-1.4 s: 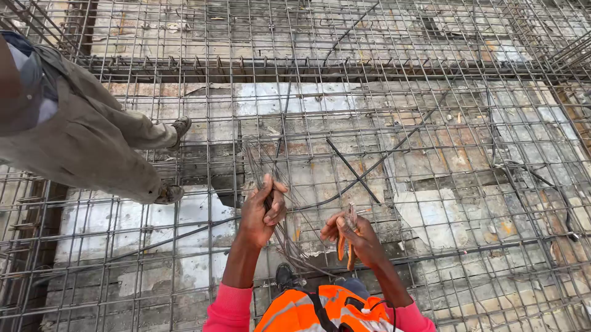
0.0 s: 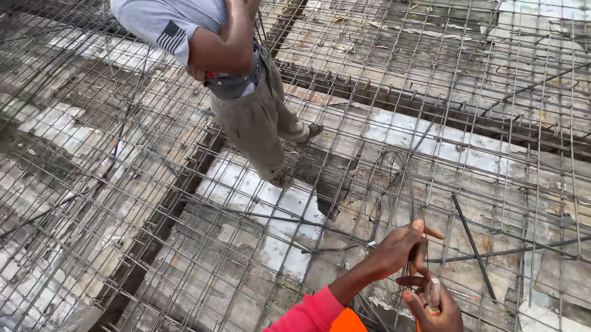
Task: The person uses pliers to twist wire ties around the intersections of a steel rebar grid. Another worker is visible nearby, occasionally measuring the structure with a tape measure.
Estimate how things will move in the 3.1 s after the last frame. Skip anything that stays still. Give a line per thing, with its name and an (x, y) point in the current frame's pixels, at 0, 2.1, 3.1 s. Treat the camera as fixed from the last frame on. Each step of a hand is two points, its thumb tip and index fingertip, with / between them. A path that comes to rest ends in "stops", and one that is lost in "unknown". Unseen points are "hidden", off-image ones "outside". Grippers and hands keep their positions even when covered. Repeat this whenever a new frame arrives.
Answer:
looped bundle of tie wire: (409, 235) hidden (393, 253)
left hand: (422, 221)/(445, 240) (420, 241)/(433, 261) (410, 234)/(429, 244)

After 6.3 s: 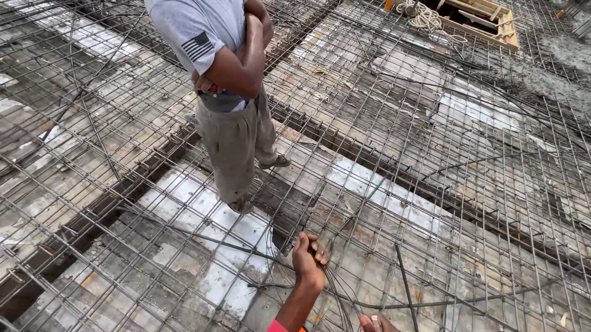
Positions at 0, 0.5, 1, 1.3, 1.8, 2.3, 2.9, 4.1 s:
orange-handled pliers: (376, 325) outside outside outside outside outside outside outside
looped bundle of tie wire: (314, 267) (313, 276) (315, 282) (307, 279) (321, 277) (301, 261) (290, 277) (276, 305)
left hand: (303, 233)/(312, 240) (304, 245)/(314, 253) (305, 252)/(311, 262) (292, 242)/(295, 249) (305, 232)/(309, 239) (284, 230)/(294, 235) (268, 238)/(274, 243) (266, 274)/(270, 274)
right hand: (363, 313)/(362, 322) (368, 331)/outside outside outside outside outside outside outside

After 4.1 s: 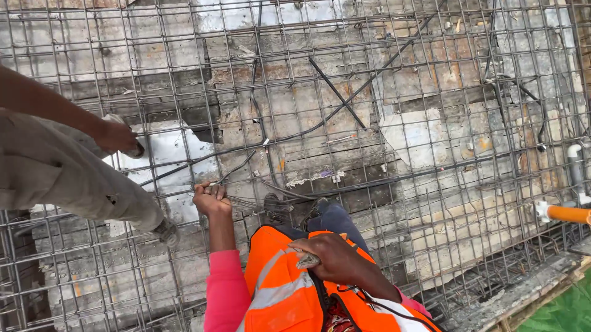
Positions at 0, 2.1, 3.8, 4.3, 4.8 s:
orange-handled pliers: (309, 261) hidden hidden hidden (252, 212)
looped bundle of tie wire: (231, 200) (169, 220) (214, 255) (219, 263) (207, 277)
left hand: (202, 186)/(204, 185) (130, 230)/(139, 220) (190, 255)/(198, 232) (195, 266)/(210, 251) (181, 282)/(200, 264)
right hand: (318, 264)/(290, 247) (309, 142)/(306, 139) unknown

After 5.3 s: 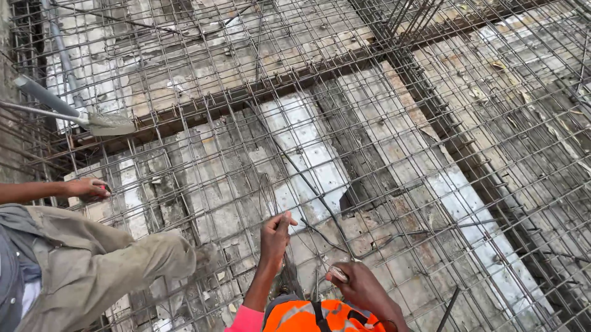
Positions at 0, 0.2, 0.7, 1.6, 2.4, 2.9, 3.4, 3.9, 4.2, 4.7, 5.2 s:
orange-handled pliers: (340, 276) (336, 280) (329, 272) (332, 279) (359, 284) (473, 331) (337, 266) (326, 251) (345, 262) (378, 280) (373, 280)
looped bundle of tie wire: (280, 235) (283, 238) (294, 228) (294, 231) (295, 229) (279, 221) (280, 213) (278, 205) (289, 211) (287, 218) (277, 225)
left hand: (289, 213)/(294, 227) (289, 213)/(296, 226) (299, 228)/(309, 229) (302, 226)/(309, 244) (301, 215)/(316, 235) (283, 197)/(292, 204) (292, 193)/(300, 205) (285, 182)/(294, 201) (298, 191)/(305, 212) (302, 202)/(310, 212) (299, 216)/(301, 226)
right hand: (326, 274)/(343, 283) (323, 276)/(340, 288) (314, 263)/(307, 258) (322, 276)/(313, 266) (341, 273)/(341, 260) (506, 319)/(504, 314) (318, 259)/(318, 237) (309, 243)/(308, 220) (323, 256)/(313, 240) (353, 268)/(353, 277) (350, 276)/(368, 292)

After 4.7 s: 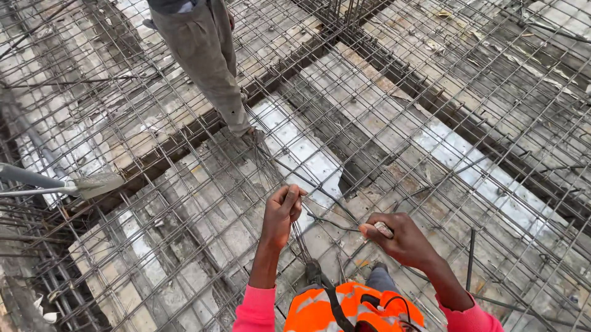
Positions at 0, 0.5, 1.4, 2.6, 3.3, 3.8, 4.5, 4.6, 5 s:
orange-handled pliers: (385, 231) (382, 235) (378, 237) (341, 233) (339, 232) (342, 230) (379, 211) (402, 215) (370, 237)
looped bundle of tie wire: (286, 205) (279, 215) (263, 221) (290, 219) (285, 221) (280, 220) (274, 219) (270, 219) (244, 224)
left hand: (295, 185)/(305, 193) (296, 199)/(301, 208) (274, 204)/(279, 210) (306, 210)/(309, 220) (303, 210)/(304, 220) (303, 208)/(306, 218) (293, 207)/(298, 217) (286, 207)/(292, 218) (249, 211)/(256, 213)
right hand: (359, 228)/(362, 237) (361, 239)/(381, 247) (362, 238)/(355, 234) (323, 234)/(330, 250) (323, 232)/(327, 230) (327, 229)/(334, 224) (355, 202)/(358, 214) (385, 193)/(377, 205) (359, 215)/(354, 224)

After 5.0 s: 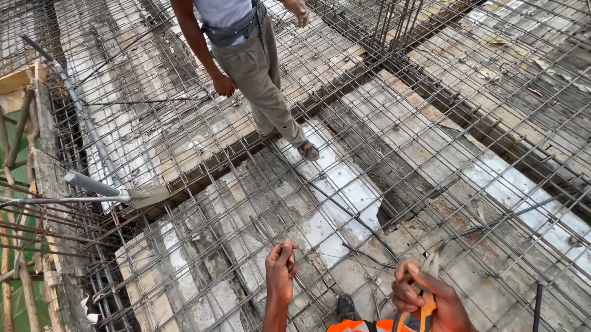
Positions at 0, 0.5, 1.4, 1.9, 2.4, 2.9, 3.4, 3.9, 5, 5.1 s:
orange-handled pliers: (423, 297) (380, 320) (491, 285) (424, 285) (419, 285) (397, 280) (389, 283) (390, 278) (405, 268) (407, 265)
looped bundle of tie wire: (282, 258) (280, 260) (288, 256) (323, 246) (309, 249) (307, 238) (304, 245) (311, 247) (334, 263) (329, 262)
left hand: (288, 245)/(294, 247) (282, 242)/(290, 246) (291, 242)/(299, 247) (326, 233)/(335, 238) (330, 232)/(339, 233) (353, 242)/(359, 241) (350, 240)/(356, 238) (358, 252)/(364, 250) (340, 248)/(348, 258) (329, 246)/(336, 250)
right hand: (410, 269)/(404, 279) outside/(352, 310) (470, 288)/(474, 263) (423, 294)/(413, 289) (422, 298)/(407, 288) (396, 319)/(384, 290) (394, 320)/(380, 296) (391, 309)/(383, 295) (400, 282)/(396, 273) (400, 281)/(397, 272)

